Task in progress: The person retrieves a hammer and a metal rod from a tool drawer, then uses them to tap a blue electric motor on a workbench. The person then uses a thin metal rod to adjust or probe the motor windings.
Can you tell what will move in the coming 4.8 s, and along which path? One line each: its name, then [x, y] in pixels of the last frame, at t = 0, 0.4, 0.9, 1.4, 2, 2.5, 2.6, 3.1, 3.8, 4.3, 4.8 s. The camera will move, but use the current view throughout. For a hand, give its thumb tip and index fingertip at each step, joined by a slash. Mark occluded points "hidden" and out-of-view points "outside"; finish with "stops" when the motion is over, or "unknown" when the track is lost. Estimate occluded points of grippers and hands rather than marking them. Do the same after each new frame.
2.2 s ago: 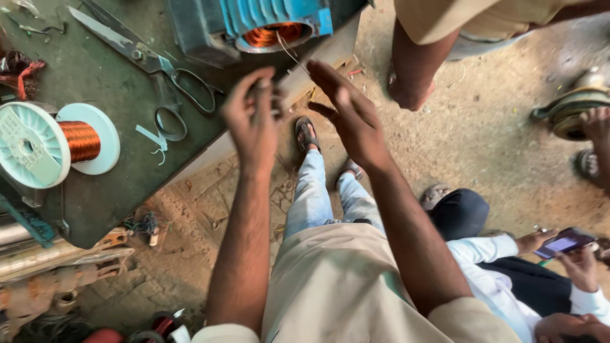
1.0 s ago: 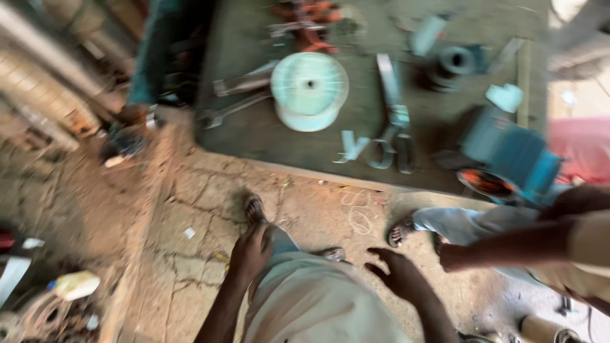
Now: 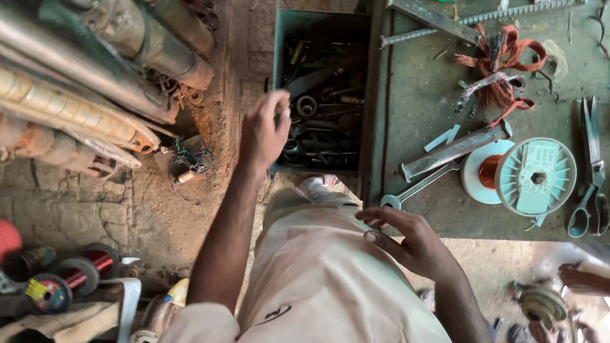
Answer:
metal tool drawer: [322, 92] [322, 92] [322, 92] [322, 92] [322, 106] [318, 102] [316, 101] [310, 102] [289, 108] [284, 106] [295, 104]
long tool with dark green wrapped handle: [310, 82] [323, 65] [339, 46] [308, 58] [271, 72] stops
left hand: [288, 109]/[289, 97] [320, 101]/[321, 77] [320, 56]/[325, 37] [342, 63]/[347, 36] [275, 98]/[290, 115] [289, 104]/[284, 110] [289, 105]/[282, 111] [287, 114]/[275, 113] [243, 133]/[240, 126] [236, 123]/[235, 135] [240, 137]/[241, 147]
right hand: [369, 238]/[360, 217] [376, 229]/[379, 206] [303, 222]/[314, 205] [297, 223]/[313, 208] [294, 221]/[310, 212] [277, 220]/[291, 214] [273, 217]/[286, 212] [286, 201]/[300, 196] [286, 180]/[298, 174] [355, 144]/[392, 139] [397, 131]/[428, 136]

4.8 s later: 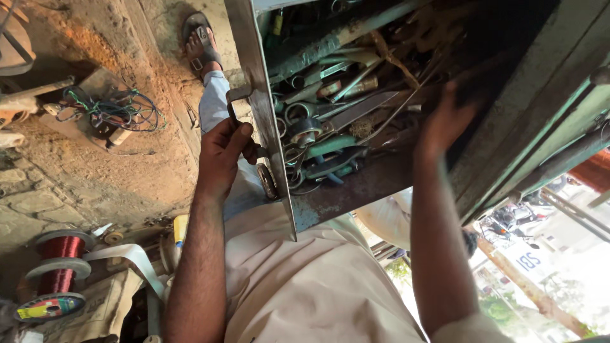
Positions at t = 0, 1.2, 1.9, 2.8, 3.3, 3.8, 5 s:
metal tool drawer: [367, 95] [380, 117] stops
wooden-handled hammer: hidden [431, 129] [269, 201] [153, 131] [166, 129] [173, 125] [169, 116]
left hand: [249, 126]/[252, 137] [240, 118]/[230, 106] [260, 216]/[252, 204] [193, 136]/[195, 113] [202, 134]/[197, 106] [205, 126]/[204, 99] [203, 117]/[208, 99]
right hand: [458, 74]/[485, 72] [428, 140]/[444, 118] [364, 222]/[405, 192] [353, 210]/[358, 186] [352, 209]/[359, 185] [367, 190]/[373, 173] [388, 135]/[395, 120]

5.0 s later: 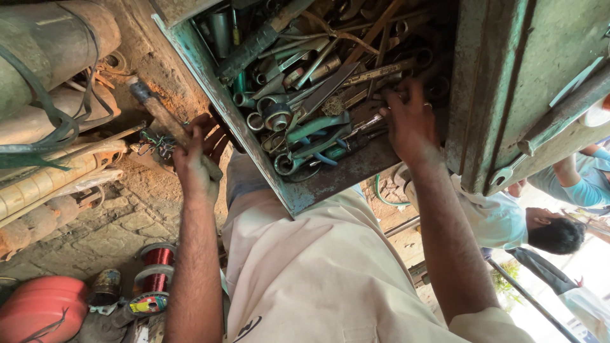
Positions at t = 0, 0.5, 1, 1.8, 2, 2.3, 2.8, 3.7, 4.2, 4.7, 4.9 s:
metal tool drawer: [322, 91] [322, 91] [329, 96] [418, 82] [406, 59] hidden hidden hidden hidden hidden hidden
wooden-handled hammer: [173, 128] [192, 117] [227, 93] [286, 53] [302, 42] [291, 93] [483, 171] [581, 167] outside outside outside
steel pipe rod: hidden [430, 105] [422, 195] [557, 251] outside [548, 138] [488, 218] [513, 192] [551, 167] [578, 148] [598, 144]
left hand: [197, 124]/[205, 111] [217, 124]/[221, 105] [221, 106]/[225, 106] [344, 49]/[355, 46] [328, 36]/[328, 20] [315, 87]/[308, 78] [463, 203]/[467, 183] [578, 175]/[569, 172] outside outside outside
right hand: [383, 113]/[385, 96] [400, 152]/[403, 147] [425, 217]/[450, 237] [544, 256]/[563, 266] [583, 225]/outside [522, 153]/[534, 141] [466, 215]/[464, 216] [498, 204]/[499, 205] [535, 180]/[535, 180] [566, 165]/[568, 164] [585, 160]/[586, 159]

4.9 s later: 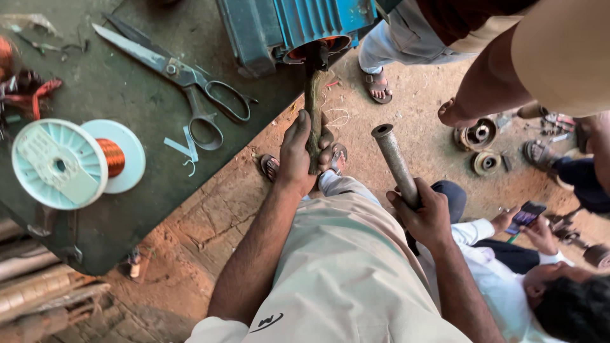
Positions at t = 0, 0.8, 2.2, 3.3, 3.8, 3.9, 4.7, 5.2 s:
wooden-handled hammer: [314, 105] [311, 96] [321, 116] [330, 77] [330, 74] [331, 73] [332, 91] [336, 79]
steel pipe rod: [399, 170] [350, 100] [375, 115] [370, 70] [381, 113] [390, 115] [403, 125] [422, 102]
left hand: [299, 112]/[324, 120] [299, 103]/[319, 118] [309, 127]/[323, 136] [331, 92]/[347, 109] [329, 95]/[356, 99] [332, 96]/[353, 101] [328, 103]/[349, 99] [331, 92]/[360, 92]
right hand: [390, 195]/[401, 193] [371, 124]/[378, 114] [368, 141]/[379, 143] [409, 64]/[415, 61] [427, 114]/[428, 110] [429, 105]/[433, 103] [426, 151]/[431, 141] [449, 122]/[455, 111]

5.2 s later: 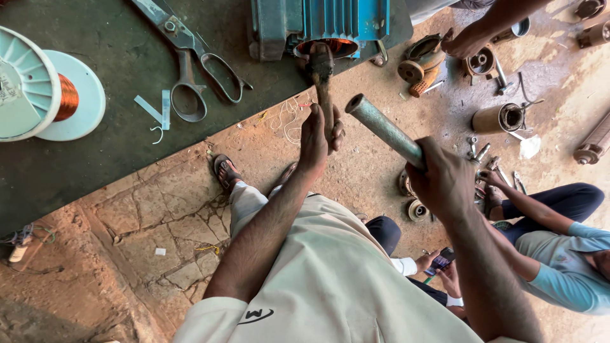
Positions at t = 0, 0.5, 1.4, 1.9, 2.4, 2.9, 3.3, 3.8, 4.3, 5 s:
wooden-handled hammer: [324, 95] [328, 88] [294, 88] [272, 79] [257, 68] [163, 84] [121, 57] [86, 45] [98, 65] [98, 65]
steel pipe rod: [393, 136] [383, 128] [392, 129] [340, 115] [295, 96] [278, 142] [136, 74] [110, 29] [124, 45] [124, 45]
left hand: [318, 105]/[341, 114] [321, 105]/[335, 122] [291, 105]/[292, 112] [271, 93]/[258, 101] [252, 77]/[235, 95] [161, 108]/[175, 117] [130, 103]/[102, 71] [100, 105]/[67, 55] outside [238, 26]/outside
right hand: [411, 159]/[417, 151] [407, 139]/[414, 134] [371, 147]/[381, 153] [316, 128]/[324, 127] [287, 126]/[300, 121] [267, 168]/[280, 169] [162, 137]/[156, 86] [118, 106]/[118, 76] [368, 47]/[376, 20] [320, 95]/[323, 79]

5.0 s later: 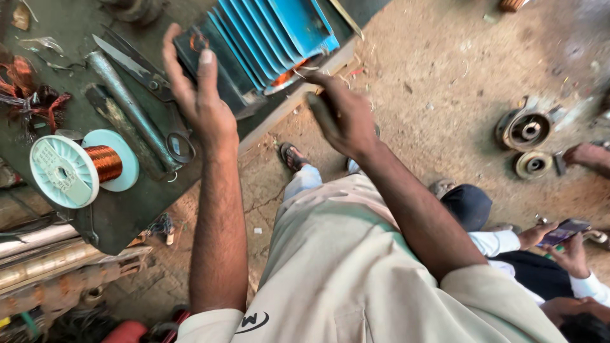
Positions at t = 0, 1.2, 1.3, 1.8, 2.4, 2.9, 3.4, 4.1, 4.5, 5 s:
blue electric motor: [259, 46] [255, 50] [253, 50] [254, 53] [257, 51] [260, 57] [258, 58] [263, 64] [270, 61] [270, 59]
left hand: [206, 59]/[176, 31] [193, 55]/[163, 28] [191, 56]/[164, 30] [193, 59]/[167, 35] [198, 53]/[168, 31] [201, 53]/[167, 33] [197, 57]/[166, 34] [203, 60]/[170, 41] [215, 53]/[194, 27] [219, 46]/[187, 21]
right hand: [314, 93]/[315, 74] [297, 77]/[295, 70] [289, 80]/[288, 73] [281, 80]/[274, 76] [310, 76]/[308, 70] [287, 78]/[282, 71] [288, 88]/[282, 65] [308, 84]/[309, 68] [293, 81]/[291, 65] [299, 75]/[296, 54]

